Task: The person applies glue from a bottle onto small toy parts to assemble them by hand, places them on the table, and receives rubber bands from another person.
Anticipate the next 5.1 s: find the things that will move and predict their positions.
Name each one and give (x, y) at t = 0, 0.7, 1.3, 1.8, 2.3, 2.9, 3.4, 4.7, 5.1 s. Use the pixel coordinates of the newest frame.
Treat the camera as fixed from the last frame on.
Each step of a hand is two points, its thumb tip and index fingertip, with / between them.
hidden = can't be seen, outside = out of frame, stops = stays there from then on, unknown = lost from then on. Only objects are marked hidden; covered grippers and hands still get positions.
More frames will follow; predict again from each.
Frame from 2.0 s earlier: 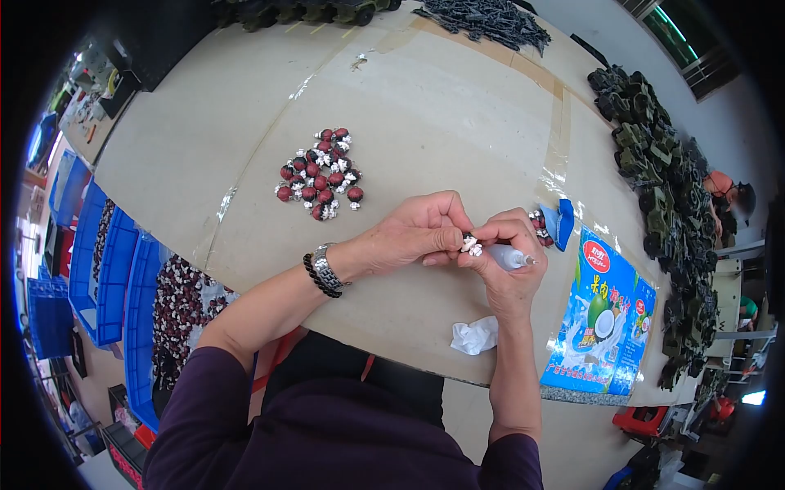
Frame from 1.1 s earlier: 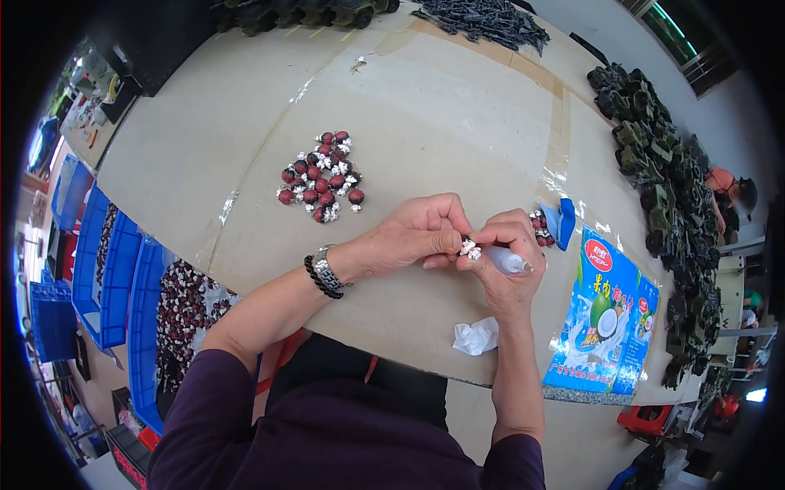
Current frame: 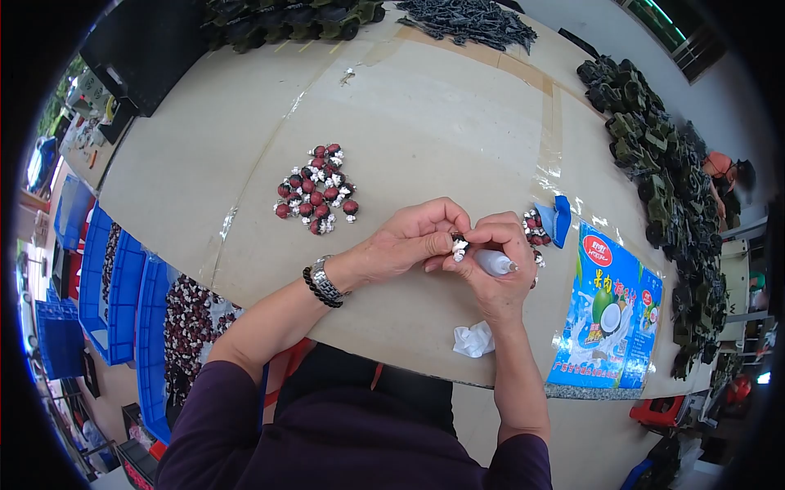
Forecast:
small white glue bottle: (493, 262) (494, 261) (498, 255) (505, 253) (516, 247) (508, 243) (510, 244) (571, 225) (577, 234)
red, black and white toy figure: (459, 245) (454, 232) (457, 232) stops
blue cloth strip: (556, 220) (556, 220) (556, 220) (556, 220) (556, 220) (556, 220) (556, 220) (557, 214) (531, 193)
left hand: (457, 237)/(467, 234) (448, 228)/(454, 215) (448, 232)/(454, 216) (449, 229)/(466, 215) (455, 232)/(461, 225) (459, 243)/(457, 230) (460, 245)/(456, 232) (456, 231)/(464, 221) (456, 231)/(465, 227)
right hand: (441, 257)/(471, 237) (449, 256)/(464, 226) (452, 253)/(472, 221) (461, 250)/(490, 212) (482, 232)/(481, 233) (476, 237)/(476, 239) (478, 239)/(477, 241) (558, 226)/(564, 224) (548, 208)/(550, 204)

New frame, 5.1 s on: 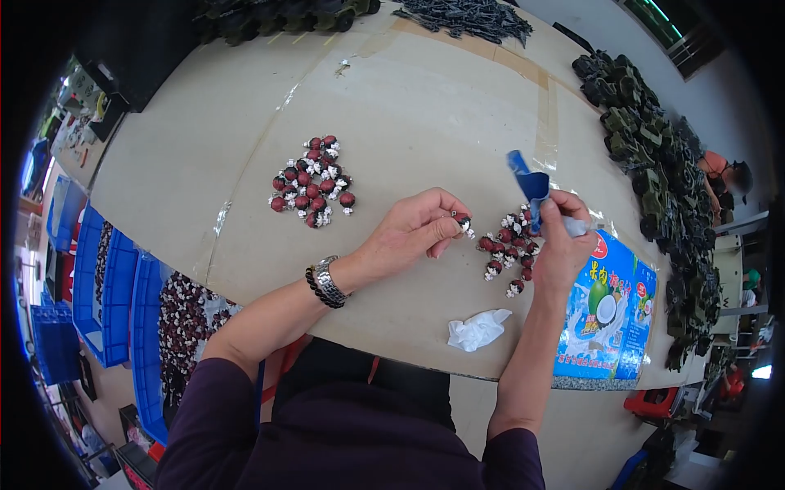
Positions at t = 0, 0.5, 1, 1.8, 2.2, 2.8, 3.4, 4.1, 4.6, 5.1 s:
small white glue bottle: (575, 227) (495, 246) (495, 250) (546, 226) (502, 245) (500, 251) (497, 256) (495, 257) (499, 255) (492, 261)
blue cloth strip: (530, 185) (459, 210) (461, 214) (534, 198) (545, 201) stops
left hand: (457, 223)/(464, 219) (455, 211)/(456, 229) (454, 217)/(454, 235) (456, 216)/(468, 220) (453, 211)/(461, 228) (448, 208)/(450, 222) (452, 215)/(467, 221) stops
right hand: (547, 201)/(549, 196) (461, 239)/(470, 217) (463, 237)/(469, 223) (512, 207)/(530, 186) (457, 239)/(472, 215) (458, 233)/(469, 221) (466, 231)/(473, 223) (464, 232)/(469, 224) stops

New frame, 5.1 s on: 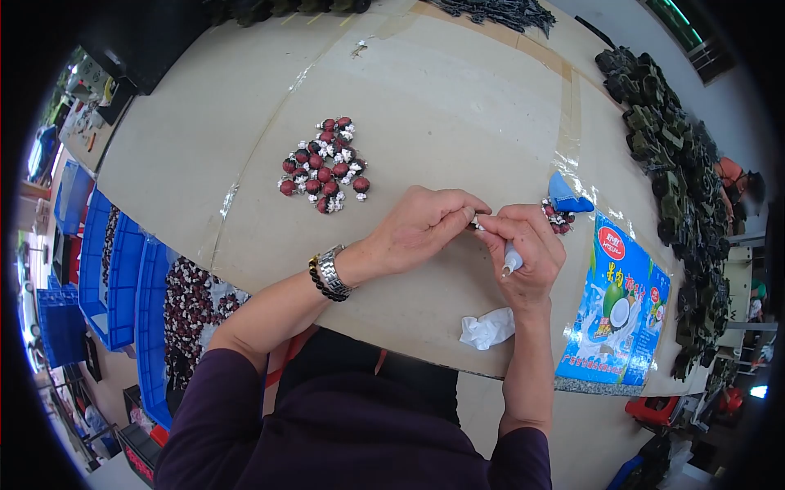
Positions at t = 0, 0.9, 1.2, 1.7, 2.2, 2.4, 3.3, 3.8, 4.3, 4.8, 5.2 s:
small white glue bottle: (513, 258) (524, 249) (531, 253) (592, 231) (589, 217) (606, 216) (547, 236) (531, 239) (534, 240) (526, 240) (528, 237)
red, black and white toy figure: (475, 223) (479, 220) (488, 219) (574, 242) (576, 219) (576, 219) hidden hidden hidden hidden hidden
red, black and white toy figure: (361, 186) (361, 186) (361, 186) (361, 186) (361, 186) (362, 193) (437, 205) (485, 214) stops
blue cloth strip: (567, 196) (567, 196) (567, 196) (567, 196) (571, 188) (612, 189) (600, 185) stops
left hand: (467, 208)/(486, 214) (475, 212)/(489, 220) (481, 209)/(491, 216) (473, 210)/(475, 198) (362, 115)/(359, 112) (362, 179)/(359, 156) (450, 223)/(453, 202) (476, 209)/(485, 219) (479, 212)/(489, 215) (475, 214)/(492, 206) (473, 216)/(491, 207)
right hand: (483, 227)/(491, 222) (486, 223)/(494, 215) (497, 228)/(506, 220) (589, 243)/(594, 240) (582, 226)/(583, 202) (596, 225)/(608, 194) (514, 223)/(518, 194) (489, 222)/(492, 206) (492, 221)/(504, 214) stops

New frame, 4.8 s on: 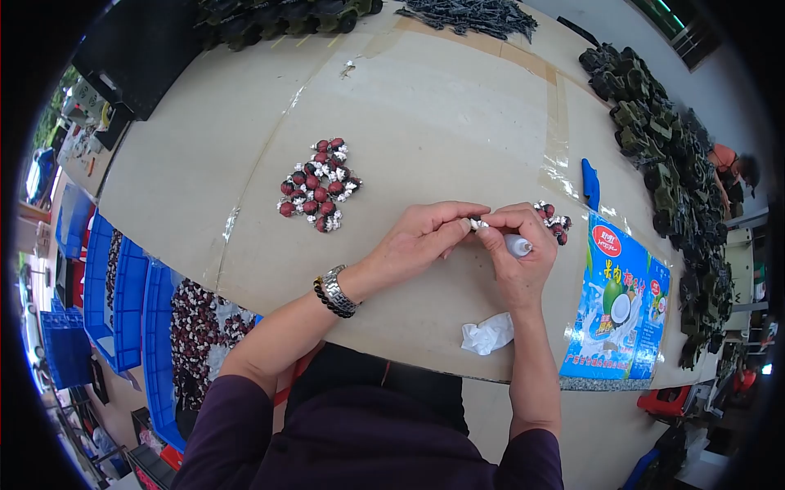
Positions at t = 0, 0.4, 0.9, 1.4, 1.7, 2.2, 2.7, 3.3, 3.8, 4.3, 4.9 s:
small white glue bottle: (518, 245) (519, 242) (517, 244) (517, 244) (517, 245) (521, 240) (521, 242) (517, 257) stops
left hand: (466, 224)/(483, 215) (464, 226)/(482, 217) (463, 228)/(484, 223) (461, 227)/(485, 223) (462, 228)/(485, 222) (470, 222)/(481, 220) (470, 218)/(483, 224) (465, 224)/(479, 224) (462, 225)/(478, 225) (463, 225)/(479, 226) (456, 230)/(468, 222)

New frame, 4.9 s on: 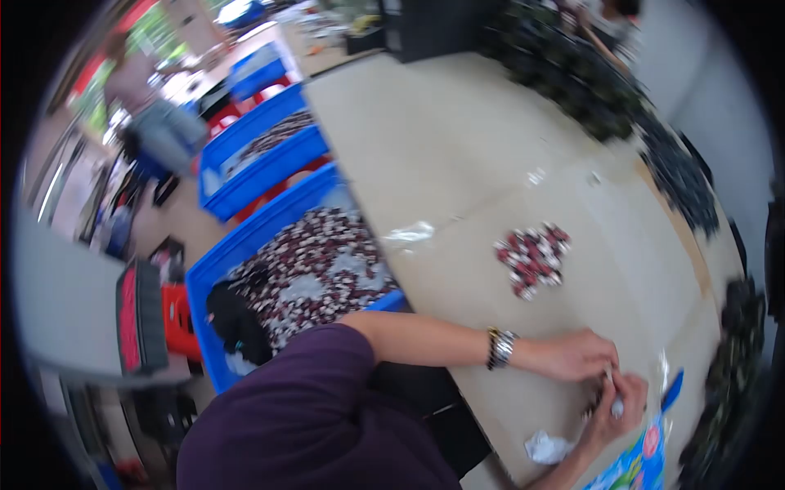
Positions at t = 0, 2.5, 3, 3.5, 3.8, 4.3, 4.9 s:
small white glue bottle: (617, 407) hidden hidden hidden (549, 423) stops

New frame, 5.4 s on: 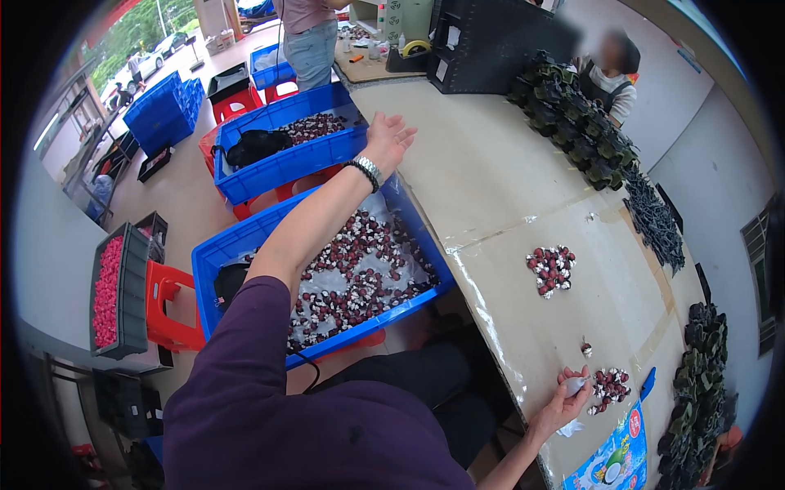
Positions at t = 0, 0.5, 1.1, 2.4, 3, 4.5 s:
left hand: (380, 113)/(401, 118) (371, 98)/(399, 104) (355, 69)/(382, 74) (386, 108)/(410, 101) (527, 306)/(535, 304) (563, 357)/(573, 356)

